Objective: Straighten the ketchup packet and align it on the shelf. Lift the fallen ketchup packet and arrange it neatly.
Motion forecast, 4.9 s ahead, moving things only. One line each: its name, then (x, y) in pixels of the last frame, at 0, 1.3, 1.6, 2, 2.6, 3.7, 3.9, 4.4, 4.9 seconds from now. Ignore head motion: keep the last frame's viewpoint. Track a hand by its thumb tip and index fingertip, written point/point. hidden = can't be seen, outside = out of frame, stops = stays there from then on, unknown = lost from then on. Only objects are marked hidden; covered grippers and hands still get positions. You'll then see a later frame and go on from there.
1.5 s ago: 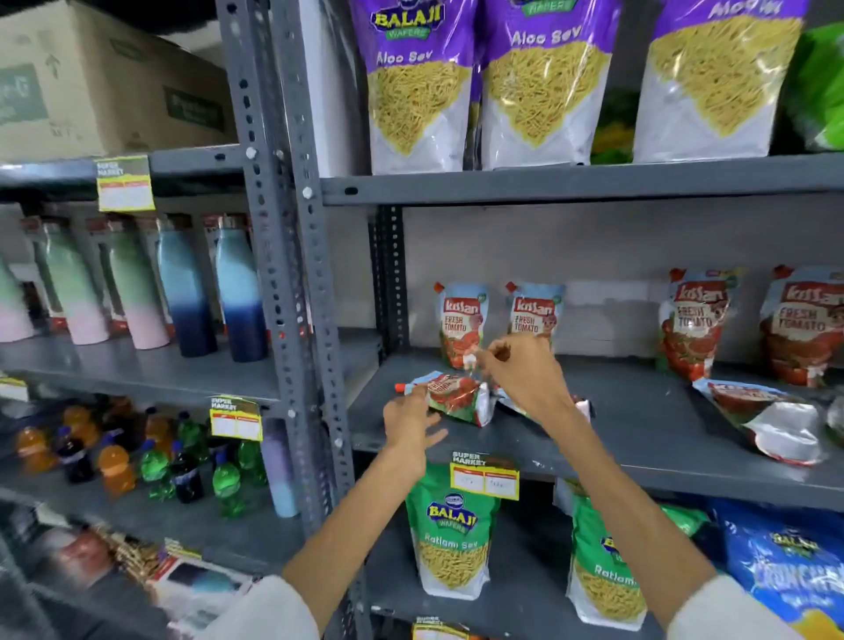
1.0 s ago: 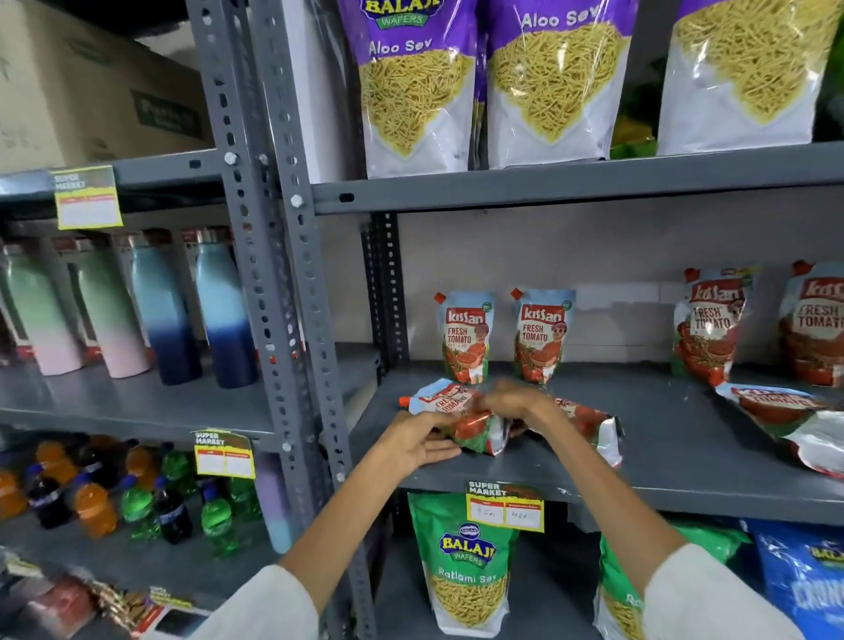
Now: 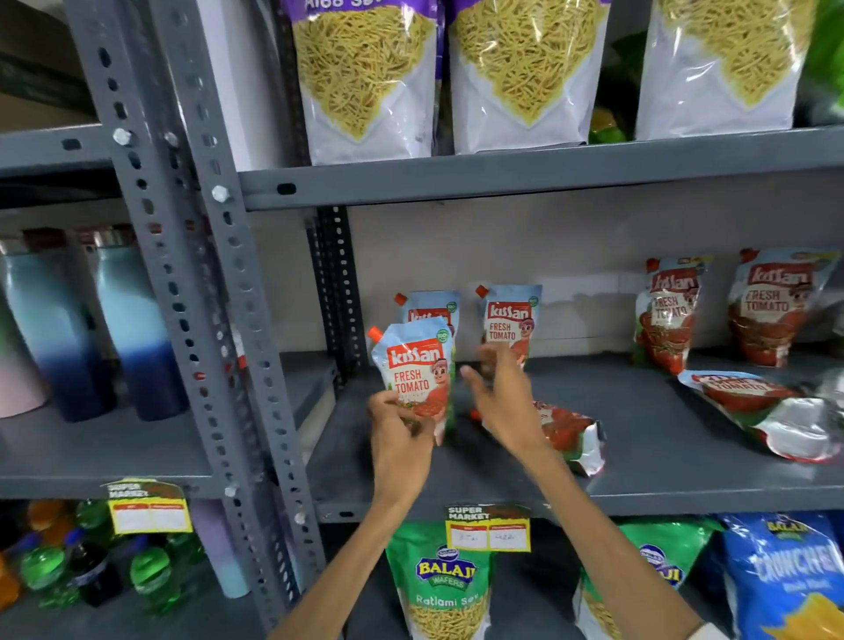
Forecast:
small Kissan ketchup pouch: (567, 435) (531, 373) (522, 376) stops
large Kissan ketchup pouch: (758, 410) (758, 410) (758, 410) (746, 413) (747, 373) (753, 348) stops
large Kissan ketchup pouch: (833, 393) (833, 393) (833, 393) (833, 393) (833, 393) (833, 393) (826, 405) outside outside
left hand: (425, 418)/(402, 402) (529, 426)/(493, 374) (612, 384)/(598, 369) (761, 372)/(720, 393) (810, 402)/(751, 361) outside outside/(812, 378) outside outside
right hand: (466, 369)/(475, 355) (547, 386)/(558, 380) (697, 338)/(687, 343) (817, 395)/outside (826, 397)/(816, 352) outside outside outside outside

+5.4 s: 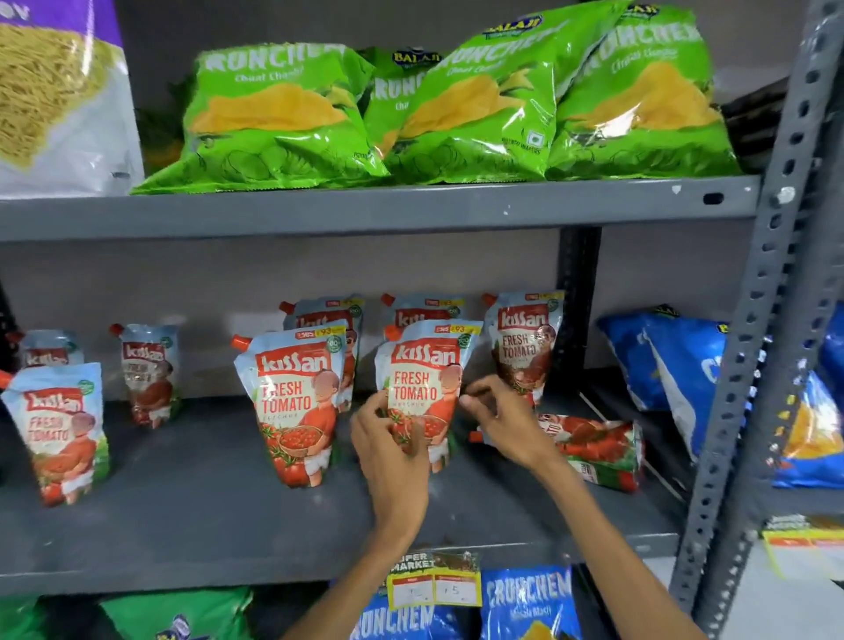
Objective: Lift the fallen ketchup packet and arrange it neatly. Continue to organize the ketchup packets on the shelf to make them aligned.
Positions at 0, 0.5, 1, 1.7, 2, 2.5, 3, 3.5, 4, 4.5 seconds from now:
large Kissan ketchup pouch: (423, 389) (428, 396) (428, 396) (428, 396) (428, 396) (428, 396) (428, 396) (432, 396) (438, 393) (444, 401)
large Kissan ketchup pouch: (589, 449) (564, 448) (544, 384) (534, 397) (553, 391) (564, 389) stops
left hand: (421, 420)/(390, 396) (535, 405)/(562, 441) (536, 399)/(502, 360) (549, 437)/(515, 396) (566, 431)/(533, 393) (577, 436)/(536, 392) (427, 422)/(398, 399) (432, 439)/(402, 399) (439, 433)/(412, 395) (325, 435)/(300, 415)
right hand: (462, 400)/(468, 396) (569, 421)/(572, 416) (586, 378)/(587, 353) (549, 414)/(551, 406) (570, 405)/(573, 403) (584, 405)/(622, 384) (459, 413)/(473, 381) (437, 434)/(451, 392) (447, 433)/(460, 396) (378, 423)/(385, 413)

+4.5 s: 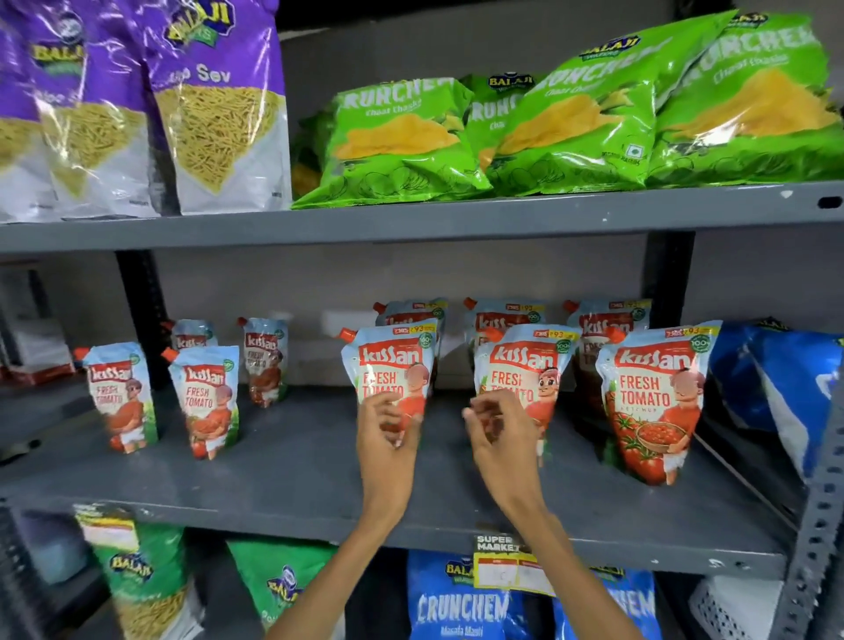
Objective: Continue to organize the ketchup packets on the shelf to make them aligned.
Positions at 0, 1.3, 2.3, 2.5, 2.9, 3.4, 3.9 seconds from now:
small Kissan ketchup pouch: (120, 396) (120, 396) (120, 396) (120, 396) (120, 396) (129, 396) (152, 394)
small Kissan ketchup pouch: (207, 400) (207, 400) (232, 402) (238, 399) (212, 397) stops
left hand: (418, 419)/(398, 399) (359, 431)/(339, 398) (200, 432)/(196, 409) (206, 428)/(199, 405) (147, 430)/(144, 408) (101, 430)/(103, 398) (127, 426)/(131, 398)
right hand: (466, 412)/(474, 403) (398, 419)/(425, 402) (207, 430)/(230, 414) (212, 425)/(235, 410) (184, 414)/(204, 394) (118, 436)/(148, 411) (144, 436)/(165, 417)

